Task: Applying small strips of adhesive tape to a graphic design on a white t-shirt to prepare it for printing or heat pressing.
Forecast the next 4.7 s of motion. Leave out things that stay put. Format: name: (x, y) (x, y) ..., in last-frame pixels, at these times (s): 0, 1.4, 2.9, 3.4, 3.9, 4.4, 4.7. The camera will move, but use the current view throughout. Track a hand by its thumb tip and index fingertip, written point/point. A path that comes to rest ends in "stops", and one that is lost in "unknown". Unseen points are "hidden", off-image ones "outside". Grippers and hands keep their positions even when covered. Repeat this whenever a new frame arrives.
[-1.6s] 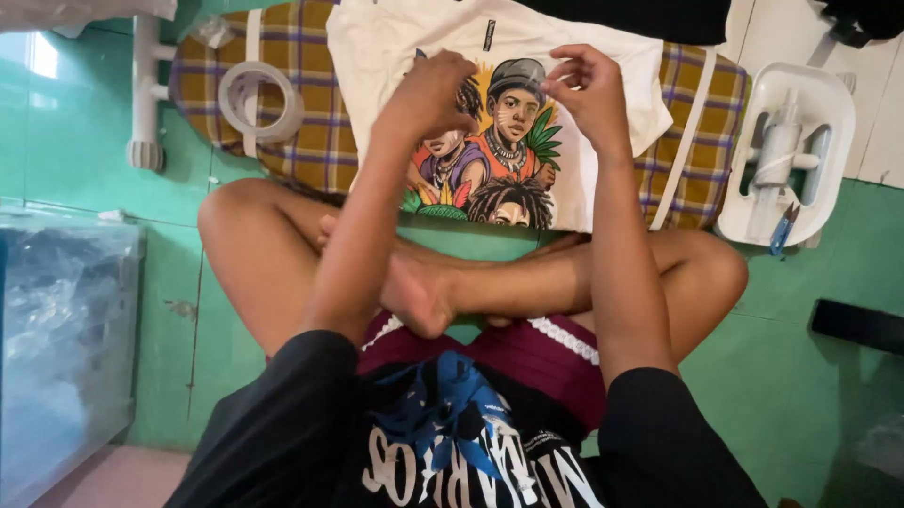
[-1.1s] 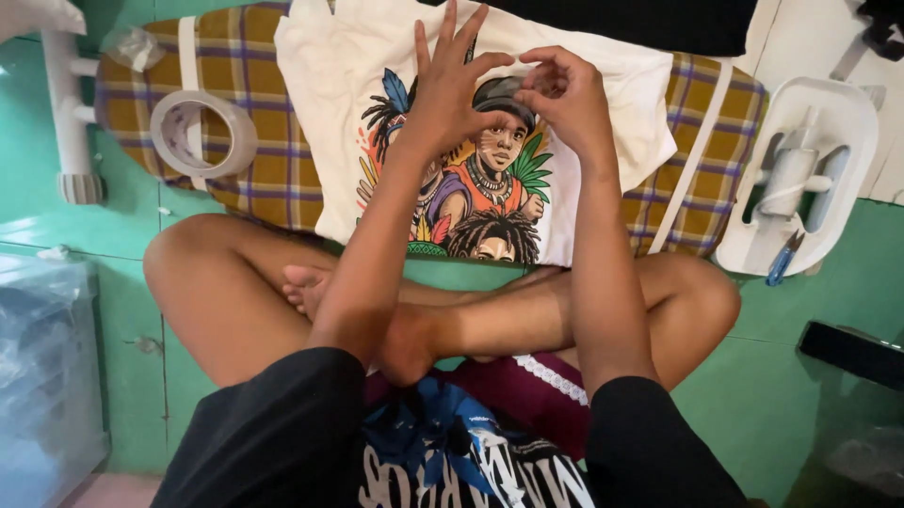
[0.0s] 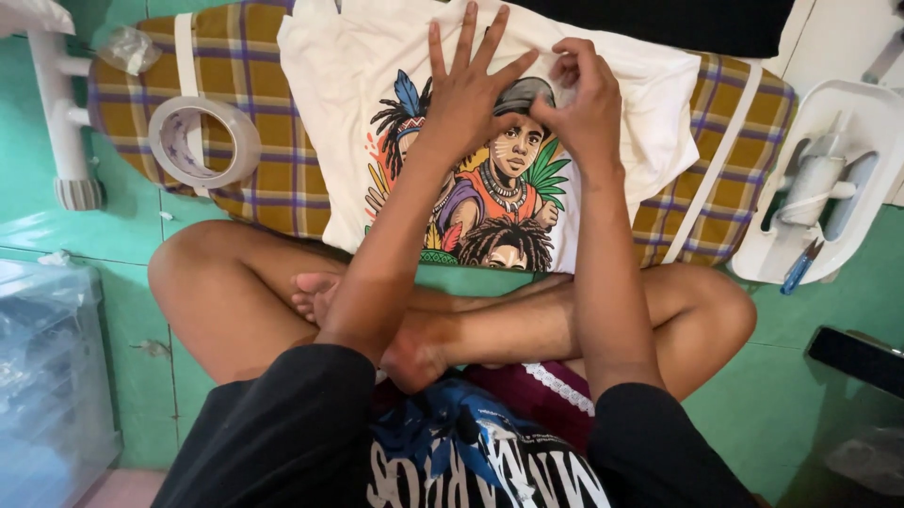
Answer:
strip of clear adhesive tape: (544, 82) (533, 94) (537, 112) (584, 128) (533, 131) (529, 100) (554, 95)
left hand: (522, 121)/(538, 50) (522, 124)/(542, 53) (523, 151)/(543, 54) (523, 153)/(543, 54) (521, 159)/(538, 55) (531, 116)/(533, 54) (525, 115)/(537, 67)
right hand: (544, 97)/(554, 53) (555, 85)/(556, 62) (556, 113)/(563, 112) (601, 130)/(609, 127) (541, 111)/(557, 103) (535, 100)/(550, 89) (556, 85)/(555, 87)

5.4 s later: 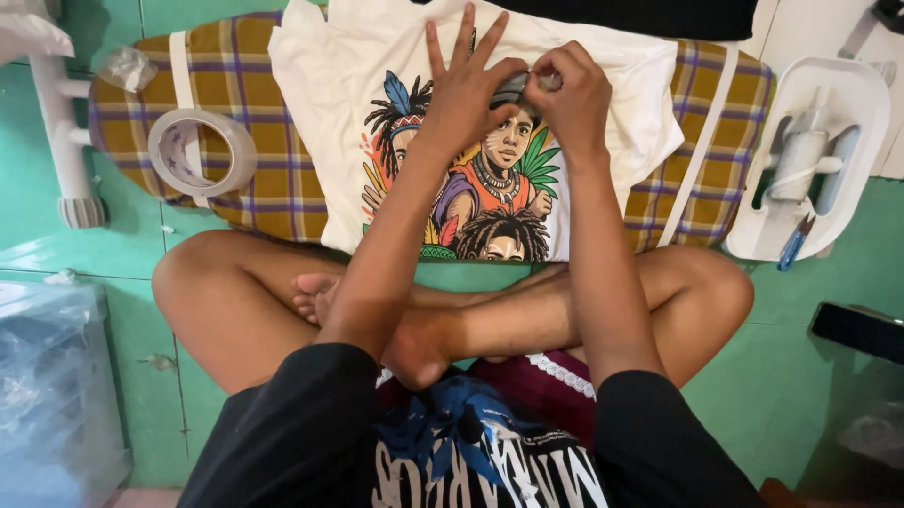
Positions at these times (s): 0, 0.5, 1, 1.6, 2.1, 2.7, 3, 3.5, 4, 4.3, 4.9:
strip of clear adhesive tape: (540, 83) (527, 90) (531, 94) (552, 85) (557, 47) (537, 29) (504, 24) (537, 87) (540, 99) (519, 110) (532, 93)
left hand: (516, 110)/(523, 70) (518, 132)/(529, 60) (520, 134)/(528, 60) (555, 114)/(547, 48) (525, 71)/(529, 59) (507, 44)/(512, 28) (462, 25)/(459, 19) (529, 84)/(540, 37) (520, 146)/(531, 69) (532, 126)/(532, 72) (539, 117)/(540, 44)
right hand: (537, 74)/(536, 73) (541, 73)/(539, 73) (552, 103)/(549, 101) (557, 84)/(579, 64) (566, 34)/(583, 17) (585, 32)/(559, 31) (542, 51)/(549, 27) (535, 71)/(538, 65) (546, 96)/(551, 93) (525, 105)/(529, 99) (536, 112)/(540, 89)

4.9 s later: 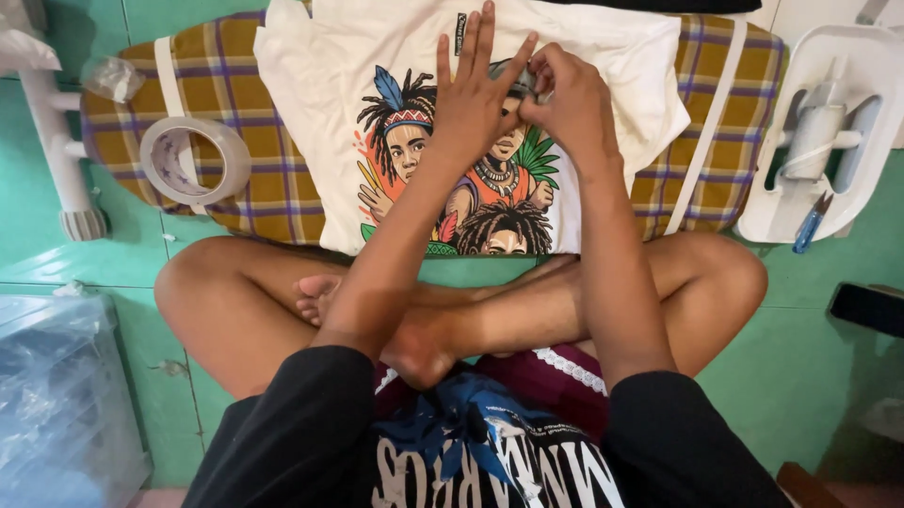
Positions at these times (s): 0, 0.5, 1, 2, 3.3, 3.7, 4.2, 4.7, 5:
left hand: (537, 108)/(534, 33) (534, 122)/(531, 33) (529, 128)/(529, 66) (528, 157)/(526, 67) (524, 116)/(508, 59) (524, 125)/(512, 69) (550, 144)/(493, 68) stops
right hand: (533, 104)/(536, 81) (536, 110)/(529, 68) (538, 96)/(533, 86) (539, 102)/(540, 86) (534, 116)/(528, 64) (540, 143)/(539, 86) (538, 132)/(535, 111) (538, 94)/(540, 101) (556, 72)/(555, 74)

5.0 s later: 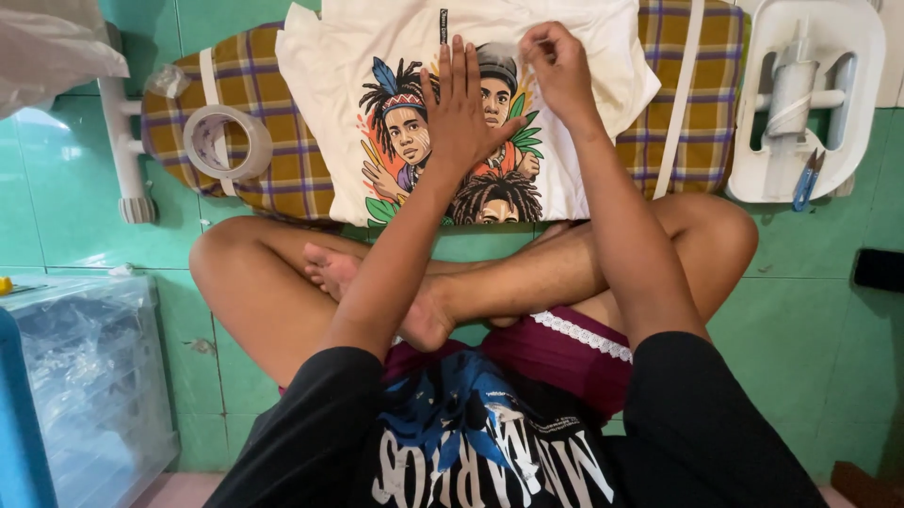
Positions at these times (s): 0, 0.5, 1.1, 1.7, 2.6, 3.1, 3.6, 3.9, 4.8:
strip of clear adhesive tape: (514, 54) (524, 54) (489, 56) (501, 68) (508, 62) (509, 73) (511, 64) (512, 67) (499, 65)
left hand: (528, 115)/(470, 45) (504, 78)/(502, 63) (471, 70)/(475, 64) (486, 77)/(493, 66) (471, 50)/(500, 60) (498, 85)/(495, 60) (495, 81)/(485, 62) (507, 84)/(485, 52) (516, 114)/(503, 48)
right hand: (524, 43)/(522, 44) (538, 33)/(536, 36) (500, 74)/(502, 47) (515, 51)/(512, 46) (503, 69)/(527, 12) (516, 76)/(518, 68) (511, 69)/(506, 62) (519, 82)/(506, 64) (506, 59)/(507, 57)

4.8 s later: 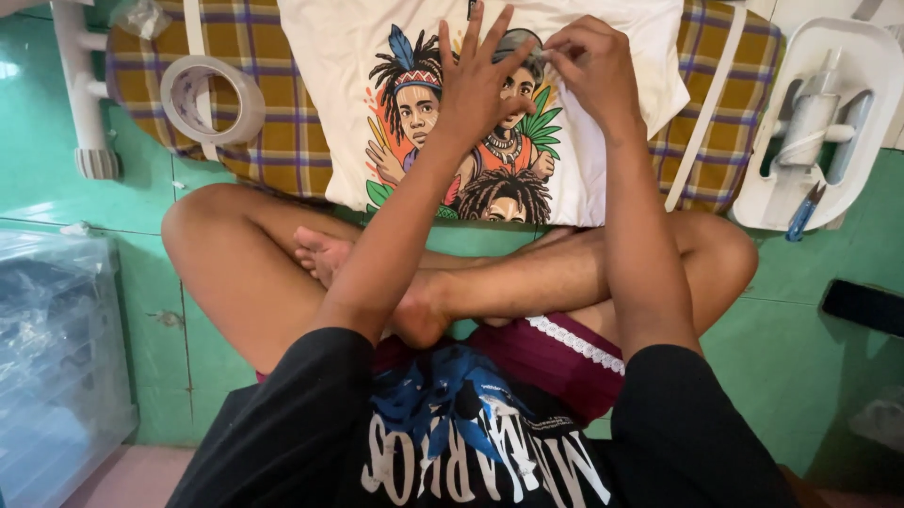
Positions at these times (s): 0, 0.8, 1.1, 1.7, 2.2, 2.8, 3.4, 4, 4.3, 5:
strip of clear adhesive tape: (534, 56) (536, 62) (522, 84) (537, 58) (535, 56) (538, 56) (526, 42) stops
left hand: (540, 109)/(538, 35) (534, 104)/(512, 17) (526, 90)/(504, 18) (514, 70)/(505, 22) (526, 109)/(530, 27) (529, 96)/(517, 16) (508, 58)/(499, 23) (507, 68)/(520, 24) (511, 70)/(519, 25) (514, 73)/(528, 18)
right hand: (542, 50)/(545, 49) (555, 56)/(558, 53) (529, 64)/(528, 60) (533, 57)/(536, 45) (534, 53)/(541, 51) (558, 47)/(569, 38) (520, 48)/(524, 39) (526, 39)/(535, 27) (528, 48)/(535, 27) (547, 27)/(538, 25)

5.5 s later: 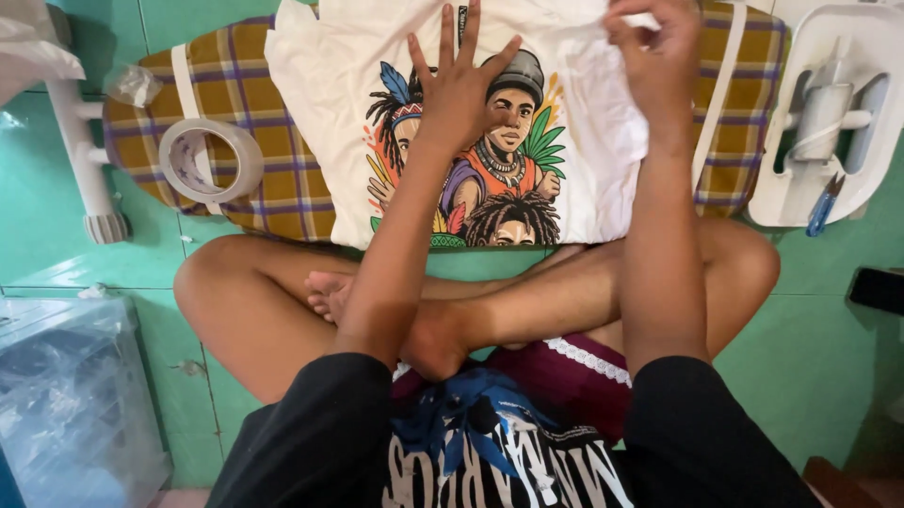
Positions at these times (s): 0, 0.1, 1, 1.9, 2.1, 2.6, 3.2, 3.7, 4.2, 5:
strip of clear adhesive tape: (576, 32) (600, 15) (507, 45) (515, 61) (518, 54) (550, 62) (532, 62) (535, 62) (534, 60) (523, 68)
left hand: (515, 117)/(520, 38) (514, 115)/(520, 39) (493, 35)/(463, 5) (499, 56)/(503, 2) (511, 61)/outside (522, 93)/(516, 47) (519, 71)/(500, 12) (531, 95)/(508, 17) (526, 98)/(510, 30) (530, 132)/(517, 30)
right hand: (603, 14)/(607, 17) outside/(635, 9) (520, 56)/(533, 14) (508, 58)/outside (510, 64)/(522, 8) (549, 45)/(552, 34) (522, 61)/(529, 48) (524, 68)/(535, 42) (538, 48)/(537, 47) (534, 48)/(533, 46)

